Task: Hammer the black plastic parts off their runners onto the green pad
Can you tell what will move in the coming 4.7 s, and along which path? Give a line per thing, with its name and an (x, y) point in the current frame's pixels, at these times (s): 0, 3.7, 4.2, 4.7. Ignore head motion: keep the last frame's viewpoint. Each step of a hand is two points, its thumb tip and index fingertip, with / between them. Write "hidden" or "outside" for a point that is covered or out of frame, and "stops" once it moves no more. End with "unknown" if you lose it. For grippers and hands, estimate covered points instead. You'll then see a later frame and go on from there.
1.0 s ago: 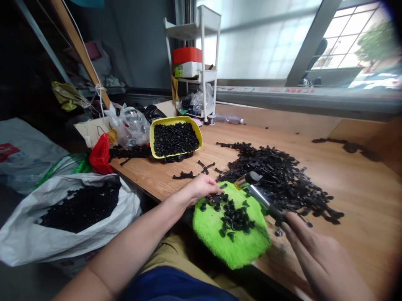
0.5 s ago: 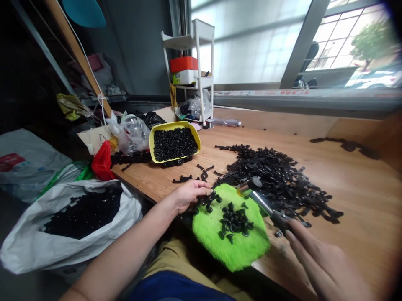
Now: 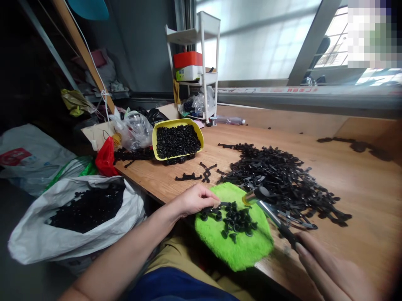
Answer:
black plastic runner with parts: (188, 177) (226, 199) (223, 200) (222, 201)
left hand: (219, 204)/(221, 207) (229, 197)/(230, 197) stops

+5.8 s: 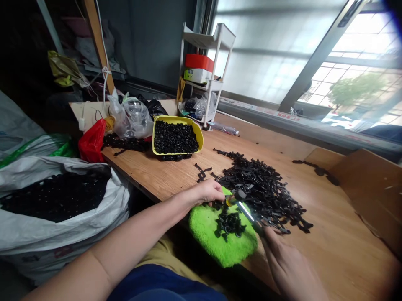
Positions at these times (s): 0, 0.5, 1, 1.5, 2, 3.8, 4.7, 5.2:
small hammer with yellow tip: (247, 213) (253, 215) (265, 221) (264, 224) (261, 216) (253, 223) (247, 203) (260, 226)
black plastic runner with parts: (220, 203) (221, 202) (224, 199) (227, 202) (228, 202) (216, 188) (221, 199) (217, 196)
left hand: (224, 201)/(222, 199) (222, 200)/(222, 199) (224, 197)/(226, 196) (225, 200)/(229, 199) (226, 200)/(229, 200) (217, 185)/(219, 187) (221, 196)/(224, 196) (222, 193)/(219, 189)
right hand: (268, 238)/(261, 233) (269, 240)/(263, 235) (281, 254)/(274, 240) (280, 256)/(272, 242) (277, 242)/(270, 234) (279, 251)/(267, 236) (265, 225)/(266, 231) (290, 258)/(278, 250)

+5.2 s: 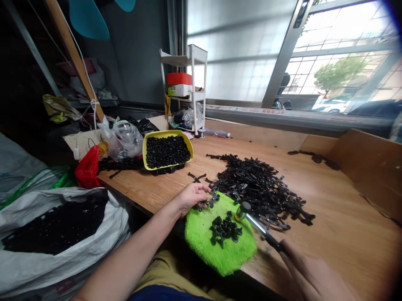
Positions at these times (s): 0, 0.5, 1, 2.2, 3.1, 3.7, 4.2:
small hammer with yellow tip: (256, 225) (233, 213) (245, 215) (235, 202) (245, 225) (242, 219) (242, 220)
left hand: (213, 198)/(211, 193) (210, 197)/(209, 192) (211, 198)/(210, 194) (210, 199)/(207, 193) (208, 195)/(202, 191) (214, 197)/(207, 192) (215, 199)/(207, 192)
right hand: (288, 254)/(278, 248) (256, 232)/(257, 239) (274, 242)/(262, 226) (254, 229)/(250, 225) (281, 250)/(264, 235) (268, 242)/(259, 232) (267, 243)/(259, 234)

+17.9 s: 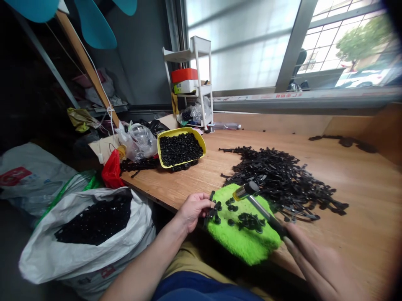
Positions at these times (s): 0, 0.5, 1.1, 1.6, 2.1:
small hammer with yellow tip: (260, 207) (248, 206) (235, 205) (237, 206) (266, 207)
left hand: (214, 205)/(213, 204) (214, 205)/(212, 203) (215, 203)/(211, 201) (215, 205)/(213, 203) (222, 202)/(222, 203)
right hand: (292, 243)/(278, 221) (277, 233)/(267, 221) (267, 229)/(269, 234) (266, 229)/(268, 235) (295, 237)/(283, 221)

